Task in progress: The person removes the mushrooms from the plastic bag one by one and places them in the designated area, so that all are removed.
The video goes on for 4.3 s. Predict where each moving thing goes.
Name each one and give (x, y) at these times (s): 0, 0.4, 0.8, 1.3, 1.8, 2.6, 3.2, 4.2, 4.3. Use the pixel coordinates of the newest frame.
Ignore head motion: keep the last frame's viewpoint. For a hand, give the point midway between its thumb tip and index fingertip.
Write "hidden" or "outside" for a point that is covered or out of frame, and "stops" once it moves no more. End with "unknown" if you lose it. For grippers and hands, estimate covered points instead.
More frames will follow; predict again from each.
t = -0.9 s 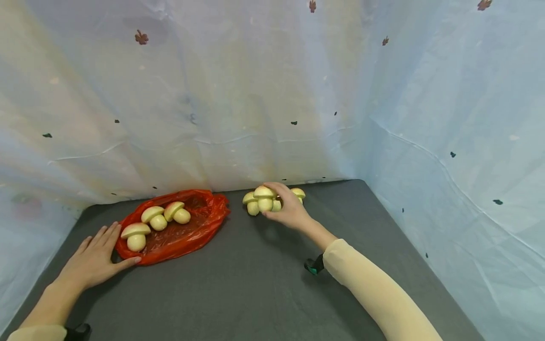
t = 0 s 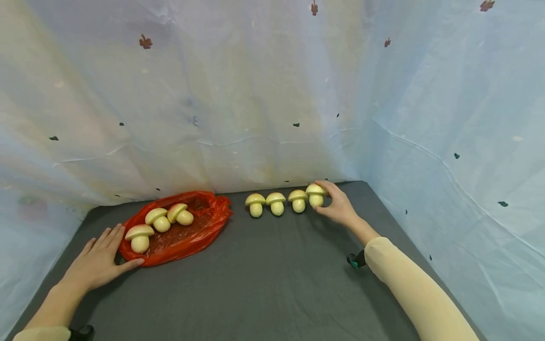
right hand: (312, 196) (318, 197) (315, 199) (315, 199) (315, 198) (291, 189) (241, 193) (185, 211) (184, 212)

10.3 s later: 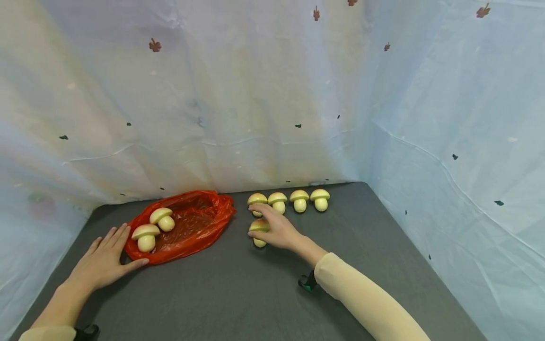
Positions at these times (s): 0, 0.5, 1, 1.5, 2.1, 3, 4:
right hand: (244, 222) (214, 220) (179, 224) (155, 228) (139, 235) (141, 239) (144, 236)

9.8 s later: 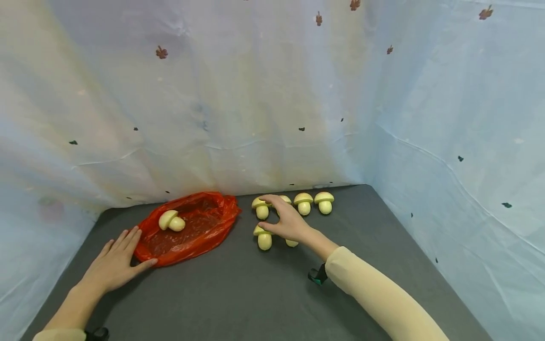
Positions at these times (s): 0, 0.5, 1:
right hand: (255, 212) (220, 208) (193, 213)

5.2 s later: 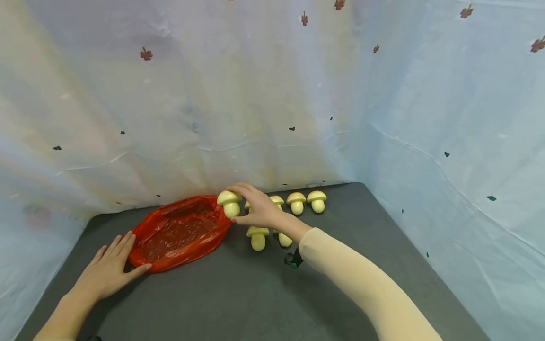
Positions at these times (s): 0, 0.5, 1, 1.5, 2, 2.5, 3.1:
cream toy mushroom: (230, 203) (265, 201) (300, 205) (311, 218) (309, 227) (307, 229) (308, 231)
right hand: (224, 205) (261, 203) (296, 207) (307, 218) (305, 228) (304, 231) (304, 232)

